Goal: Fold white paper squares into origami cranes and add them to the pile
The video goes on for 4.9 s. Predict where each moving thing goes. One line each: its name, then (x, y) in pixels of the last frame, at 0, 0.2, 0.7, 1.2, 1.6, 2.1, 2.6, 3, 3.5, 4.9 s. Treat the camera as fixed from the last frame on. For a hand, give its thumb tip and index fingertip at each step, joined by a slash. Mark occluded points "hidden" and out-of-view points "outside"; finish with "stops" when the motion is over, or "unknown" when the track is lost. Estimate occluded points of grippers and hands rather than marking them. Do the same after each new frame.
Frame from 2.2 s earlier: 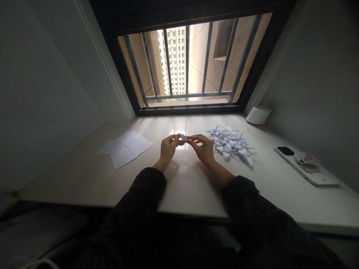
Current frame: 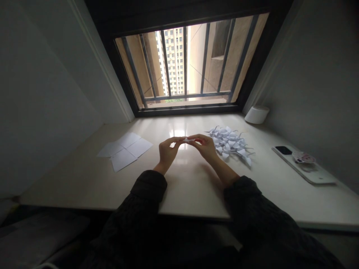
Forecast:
left hand: (184, 141)/(185, 138) (185, 141)/(185, 139) (185, 142)/(185, 139) (184, 140)/(183, 137) (183, 139)/(179, 136) (186, 142)/(182, 134) (189, 146)/(187, 146) (191, 149)/(190, 148) (191, 149)/(189, 149) (189, 144)/(188, 145)

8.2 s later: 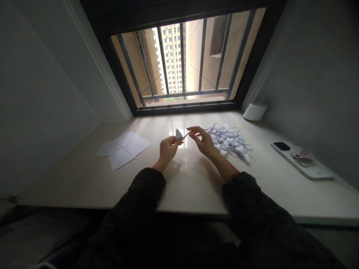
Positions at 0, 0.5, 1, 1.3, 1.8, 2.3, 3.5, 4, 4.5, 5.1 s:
white paper origami crane: (179, 135) (180, 136) (178, 135) (180, 136) (180, 136) (180, 136) (182, 138) (181, 138) (186, 139) (183, 142)
left hand: (182, 139)/(182, 142) (183, 139)/(183, 142) (182, 138)/(183, 141) (183, 139)/(182, 141) (182, 139)/(182, 142) (183, 140)/(183, 142) (185, 141)/(184, 145) (184, 141)/(184, 144) (187, 146)/(185, 142) (182, 138)/(182, 138)
right hand: (191, 134)/(188, 130) (190, 135)/(188, 134) (189, 135)/(187, 132) (189, 135)/(189, 133) (189, 135)/(188, 135) (189, 135)/(190, 136) (189, 136)/(190, 138) (190, 134)/(189, 135) (185, 142)/(186, 142) (182, 147)/(183, 146)

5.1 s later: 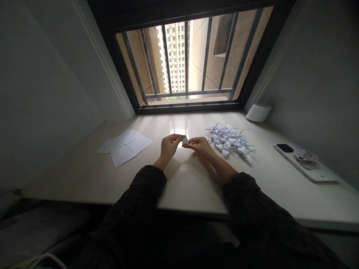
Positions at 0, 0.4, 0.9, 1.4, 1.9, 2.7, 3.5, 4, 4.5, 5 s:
left hand: (184, 136)/(184, 137) (181, 135)/(182, 136) (184, 137)/(184, 136) (182, 138)/(182, 136) (181, 137)/(182, 135) (181, 136)/(181, 135) (176, 132)/(176, 130) (182, 136)/(182, 135) stops

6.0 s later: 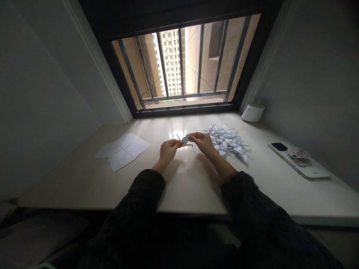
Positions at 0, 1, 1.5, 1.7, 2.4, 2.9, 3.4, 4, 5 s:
left hand: (183, 143)/(183, 144) (183, 139)/(184, 141) (183, 141)/(184, 140) (183, 141)/(185, 139) (182, 138)/(184, 140) (182, 138)/(181, 141) (181, 138)/(182, 143) (178, 136)/(179, 143) (176, 135)/(178, 143)
right hand: (188, 136)/(187, 137) (186, 140)/(185, 142) (186, 138)/(185, 139) (187, 137)/(185, 137) (186, 137)/(188, 141) (185, 137)/(186, 143) (185, 137)/(185, 144) (187, 135)/(187, 144) (189, 133)/(188, 143)

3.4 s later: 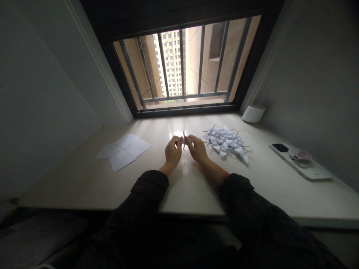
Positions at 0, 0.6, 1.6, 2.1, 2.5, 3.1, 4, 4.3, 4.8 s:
white paper origami crane: (184, 140) (184, 139) (184, 139) (187, 139) (189, 142) (185, 140) (188, 144) stops
left hand: (182, 139)/(183, 143) (178, 136)/(180, 144) (177, 136)/(179, 144) (182, 138)/(183, 145) (186, 143)/(183, 132) (186, 143)/(181, 140) (188, 146)/(187, 141) stops
right hand: (186, 137)/(185, 145) (188, 135)/(187, 144) (189, 134)/(188, 143) (192, 132)/(192, 143) (191, 134)/(196, 143) (194, 132)/(189, 129) (189, 141)/(185, 137) (191, 139)/(186, 137) (191, 139)/(188, 142)

